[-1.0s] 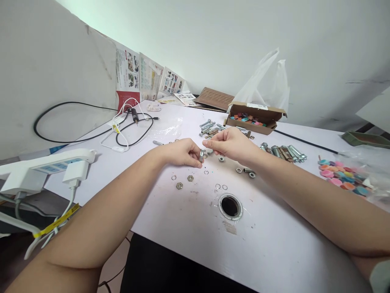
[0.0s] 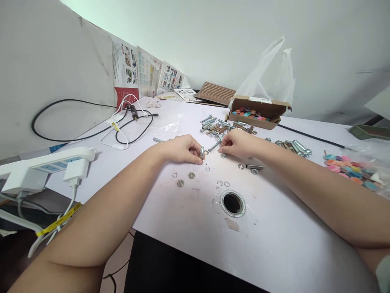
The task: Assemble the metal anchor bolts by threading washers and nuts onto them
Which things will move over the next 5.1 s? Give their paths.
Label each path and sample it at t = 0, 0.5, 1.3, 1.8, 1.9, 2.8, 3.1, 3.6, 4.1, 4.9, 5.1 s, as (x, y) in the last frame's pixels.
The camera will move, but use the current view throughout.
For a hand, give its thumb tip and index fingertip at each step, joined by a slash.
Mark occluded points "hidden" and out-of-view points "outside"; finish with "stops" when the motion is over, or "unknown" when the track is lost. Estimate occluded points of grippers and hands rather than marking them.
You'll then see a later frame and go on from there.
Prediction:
silver hex nut: (223, 155) (223, 155) (223, 155) (223, 155) (223, 155) (223, 155) (223, 155) (223, 155) (223, 155) (206, 146) (200, 149)
thin split washer: (208, 168) (208, 168) (205, 170) (206, 167) (206, 167) (206, 167) (206, 167) (202, 158) (201, 144) hidden hidden
right hand: (220, 152)/(224, 153) (202, 145)/(215, 152) (211, 172)/(211, 174) (205, 147)/(208, 153) (206, 146)/(209, 152) (201, 145)/(206, 151) (206, 153)/(213, 159) (203, 160)/(206, 163) (204, 141)/(209, 151) (207, 150)/(206, 147) (203, 151)/(198, 149)

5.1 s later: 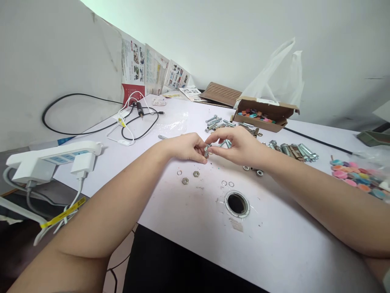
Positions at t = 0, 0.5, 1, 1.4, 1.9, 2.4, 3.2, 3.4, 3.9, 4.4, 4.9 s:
silver sleeved anchor bolt: (207, 151) (209, 150) (212, 153) (209, 149) (208, 144) (208, 143) (203, 141) (204, 140) (203, 145) (207, 144) (208, 144)
silver hex nut: (208, 147) (209, 147) (212, 152) (211, 146) (215, 143) (215, 142) (210, 140) (210, 140) (210, 146) (213, 144) hidden
left hand: (207, 163)/(204, 160) (208, 164)/(201, 160) (208, 164)/(204, 161) (206, 158)/(203, 158) (202, 148)/(202, 147) (202, 149)/(201, 146) (199, 146)/(198, 142) (199, 146)/(198, 142) (200, 149)/(199, 145) (201, 150)/(201, 146) (206, 149)/(205, 145)
right hand: (211, 150)/(205, 147) (205, 161)/(210, 148) (215, 154)/(215, 153) (214, 147)/(210, 142) (215, 144)/(217, 147) (215, 147)/(215, 144) (213, 145)/(210, 143) (211, 145)/(210, 138) (212, 144)/(213, 151) (215, 140)/(214, 147) (213, 144)/(216, 148)

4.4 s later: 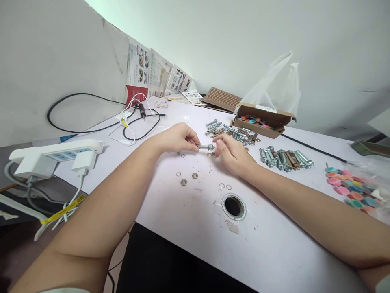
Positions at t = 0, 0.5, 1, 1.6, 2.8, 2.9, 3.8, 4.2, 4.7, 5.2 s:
silver sleeved anchor bolt: (205, 147) (207, 148) (215, 146) hidden hidden hidden hidden hidden hidden hidden
silver threaded anchor bolt: hidden hidden hidden (217, 150) (206, 145) (206, 144) (199, 145) stops
left hand: (199, 153)/(200, 149) (205, 152)/(204, 148) (215, 151)/(216, 144) (191, 131)/(191, 135) (207, 154)/(207, 154) (205, 154)/(203, 154) (198, 158)/(199, 155) stops
right hand: (214, 143)/(212, 150) (211, 148)/(215, 152) (217, 140)/(226, 157) (284, 155)/(291, 152) (208, 146)/(207, 145) (207, 147)/(205, 140) (196, 176)/(195, 174) (176, 175)/(181, 180) (182, 174)/(185, 179) (221, 148)/(228, 152)

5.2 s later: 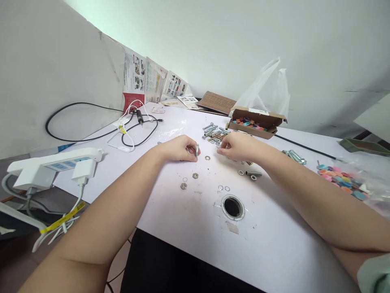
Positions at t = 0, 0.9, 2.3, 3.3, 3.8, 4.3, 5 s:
metal anchor sleeve: (254, 173) (230, 150) hidden hidden hidden hidden hidden
flat metal washer: (241, 173) (241, 173) (239, 174) (200, 146) hidden hidden hidden
thin split washer: (185, 179) (185, 179) (185, 179) (185, 179) (184, 179) (196, 146) hidden
right hand: (219, 151)/(226, 154) (227, 159)/(227, 155) (241, 174)/(243, 169) (200, 145)/(205, 152) (190, 176)/(193, 177) (198, 150)/(196, 154) (215, 135)/(213, 136)

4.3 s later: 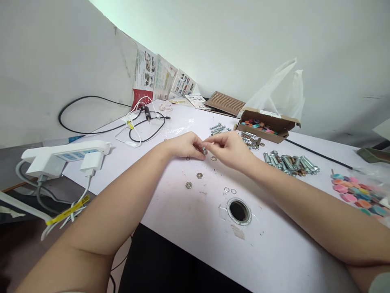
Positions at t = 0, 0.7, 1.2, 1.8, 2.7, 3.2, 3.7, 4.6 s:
long threaded bolt: hidden hidden hidden (219, 138) (218, 127) (208, 135) (206, 134) hidden
silver hex nut: hidden hidden hidden hidden (224, 120) (206, 135) stops
left hand: (202, 160)/(201, 158) (205, 160)/(204, 157) (206, 160)/(205, 157) (205, 159)/(204, 157) (193, 141)/(203, 137) (208, 142)/(211, 132) (205, 133)/(205, 134) (211, 139)/(207, 137)
right hand: (205, 149)/(201, 153) (221, 136)/(220, 137) (215, 142)/(211, 139) (216, 142)/(214, 135) (222, 124)/(221, 127) (208, 137)/(209, 141) (209, 137)/(208, 139) (205, 135)/(209, 141)

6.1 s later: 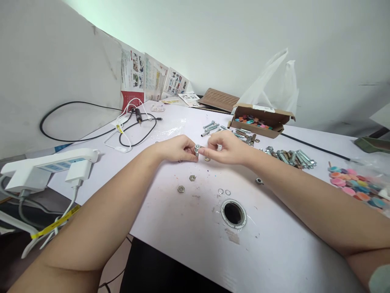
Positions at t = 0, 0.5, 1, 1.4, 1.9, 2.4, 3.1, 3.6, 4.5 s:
silver threaded anchor bolt: (197, 151) (198, 151) (199, 152) (199, 150) (198, 150) (199, 150) (251, 139) hidden hidden
long threaded bolt: hidden hidden (209, 152) (209, 151) (207, 150) (210, 150) (214, 149) (214, 149) (202, 140)
left hand: (199, 162)/(190, 159) (200, 162)/(192, 160) (200, 163)/(193, 160) (199, 162)/(193, 160) (200, 161)/(193, 160) (200, 161)/(193, 160) (215, 150)/(210, 154) (199, 135)/(194, 142) (192, 138)/(184, 146)
right hand: (201, 154)/(206, 152) (204, 149)/(203, 149) (208, 151)/(207, 156) (209, 147)/(209, 157) (210, 143)/(204, 143) (206, 147)/(201, 138) (234, 134)/(241, 140) (279, 151)/(286, 149) (210, 150)/(214, 154)

